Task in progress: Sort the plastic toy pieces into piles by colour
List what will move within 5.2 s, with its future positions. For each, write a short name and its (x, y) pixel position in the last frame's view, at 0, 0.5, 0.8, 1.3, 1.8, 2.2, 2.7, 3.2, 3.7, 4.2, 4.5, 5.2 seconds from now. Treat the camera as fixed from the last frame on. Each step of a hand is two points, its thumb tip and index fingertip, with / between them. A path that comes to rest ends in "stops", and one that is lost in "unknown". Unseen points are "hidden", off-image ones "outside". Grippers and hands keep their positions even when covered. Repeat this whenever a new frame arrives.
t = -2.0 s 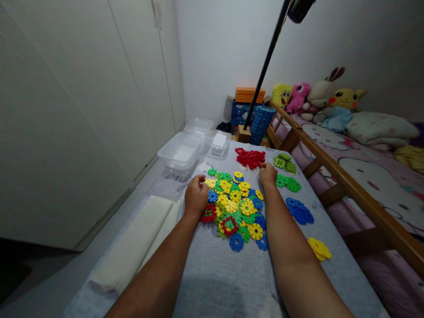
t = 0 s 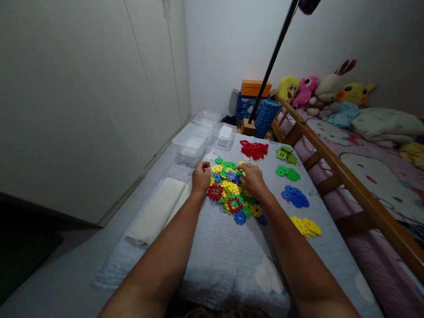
red square toy piece: (215, 192) (215, 191) (226, 184) (254, 157) (257, 153) (256, 154) hidden hidden hidden hidden hidden hidden
lime green square frame toy piece: hidden hidden hidden (227, 197) (227, 197) (227, 197) (227, 197) (230, 198) (236, 186) (257, 160) (286, 156) (293, 157)
left hand: (208, 170)/(210, 165) (208, 168)/(210, 165) (210, 169)/(212, 165) (218, 177)/(221, 172) (218, 176)/(221, 172) (216, 174)/(219, 170) (216, 174)/(219, 171) (212, 174)/(218, 170) (216, 175)/(220, 171) stops
right hand: (242, 178)/(235, 169) (215, 197)/(214, 191) (229, 180)/(226, 180) (258, 159)/(258, 161) (258, 149)/(261, 149) (257, 154)/(260, 152) (238, 190)/(235, 185) (228, 201)/(226, 191) (240, 180)/(240, 181) (259, 164)/(260, 167) (287, 160)/(289, 158) (295, 161)/(295, 160)

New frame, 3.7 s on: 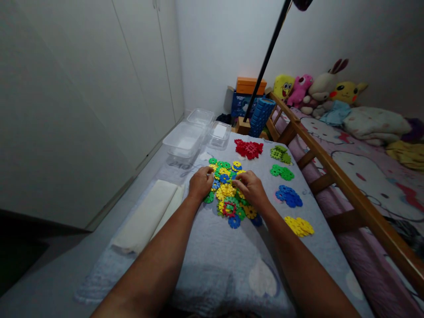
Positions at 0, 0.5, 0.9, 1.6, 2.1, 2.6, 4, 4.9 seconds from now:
lime green square frame toy piece: (229, 189) (251, 161) (280, 156) (287, 156) stops
left hand: (210, 176)/(214, 172) (211, 175)/(213, 173) (211, 175)/(214, 173) (212, 175)/(214, 173) (211, 175)/(214, 174) (211, 175)/(213, 173) (205, 170)/(206, 166) (206, 170)/(208, 168)
right hand: (234, 181)/(234, 182) (253, 164)/(254, 167) (281, 159)/(283, 157) (289, 160)/(289, 159) (291, 160)/(292, 160) (292, 162)/(293, 161) (224, 181)/(219, 179) (218, 192)/(215, 178)

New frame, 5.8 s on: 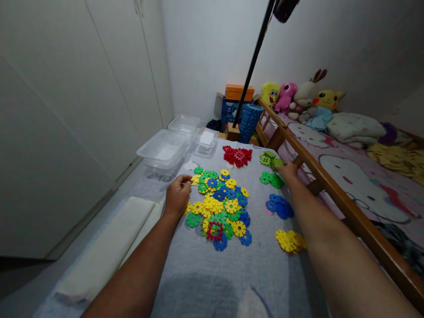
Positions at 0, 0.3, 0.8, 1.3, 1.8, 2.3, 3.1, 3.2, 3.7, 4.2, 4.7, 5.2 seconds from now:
red square frame toy piece: (215, 231) (215, 231) (215, 231) (215, 231) (215, 228) (216, 218) (239, 157) (238, 157) (237, 156) hidden hidden hidden
left hand: (190, 183)/(192, 180) (190, 183)/(192, 181) (190, 184)/(193, 181) (190, 184)/(193, 180) (190, 183)/(192, 180) (191, 184)/(193, 180) (192, 183)/(194, 181) (191, 183)/(194, 181) (191, 184)/(195, 181) (201, 191)/(204, 185) (200, 191)/(203, 185) (203, 194)/(204, 186)
right hand: (276, 165)/(279, 164) (277, 165)/(278, 164) (282, 167)/(282, 164) (267, 173)/(263, 171) (211, 232)/(213, 219) (215, 223)/(210, 212) (240, 158)/(240, 158) (239, 157)/(239, 156) (237, 162)/(235, 161) (216, 187)/(211, 182) (216, 211)/(215, 199) (212, 219)/(210, 209)

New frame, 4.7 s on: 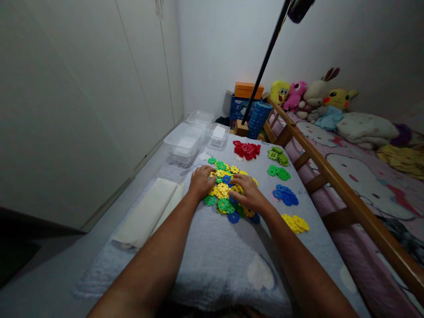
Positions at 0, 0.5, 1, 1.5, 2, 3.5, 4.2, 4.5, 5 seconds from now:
lime green square toy piece: hidden hidden (229, 190) (229, 195) (229, 192) hidden (281, 155) (281, 155) hidden
right hand: (229, 194)/(227, 185) (225, 200)/(223, 193) (237, 186)/(233, 187) (235, 192)/(234, 185) (228, 200)/(230, 186) unknown

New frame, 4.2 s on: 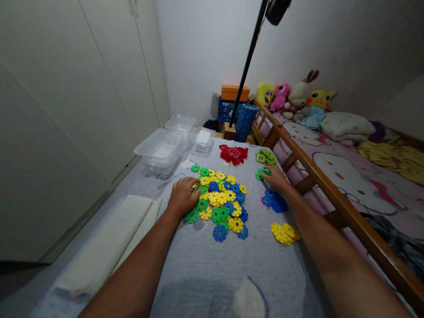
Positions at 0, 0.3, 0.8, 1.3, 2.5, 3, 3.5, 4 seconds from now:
left hand: (199, 190)/(200, 185) (199, 190)/(200, 185) (199, 190)/(200, 184) (197, 191)/(200, 186) (195, 186)/(193, 180) (201, 190)/(201, 183) (203, 191)/(202, 183) (203, 192)/(203, 186)
right hand: (262, 174)/(263, 169) (258, 176)/(259, 172) (267, 184)/(265, 181) (266, 201)/(265, 192) (267, 223)/(266, 213) (227, 202)/(226, 190) (239, 198)/(233, 192) (237, 200)/(233, 190)

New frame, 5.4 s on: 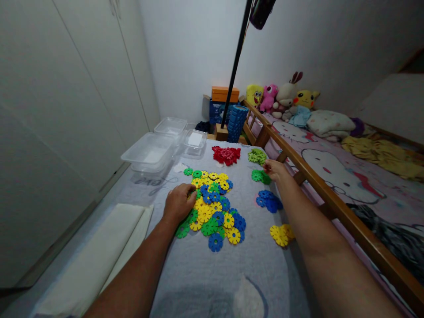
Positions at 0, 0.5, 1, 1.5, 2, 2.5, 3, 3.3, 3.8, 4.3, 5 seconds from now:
small red toy piece: hidden hidden hidden hidden hidden hidden hidden hidden (226, 181) (235, 165) (231, 160)

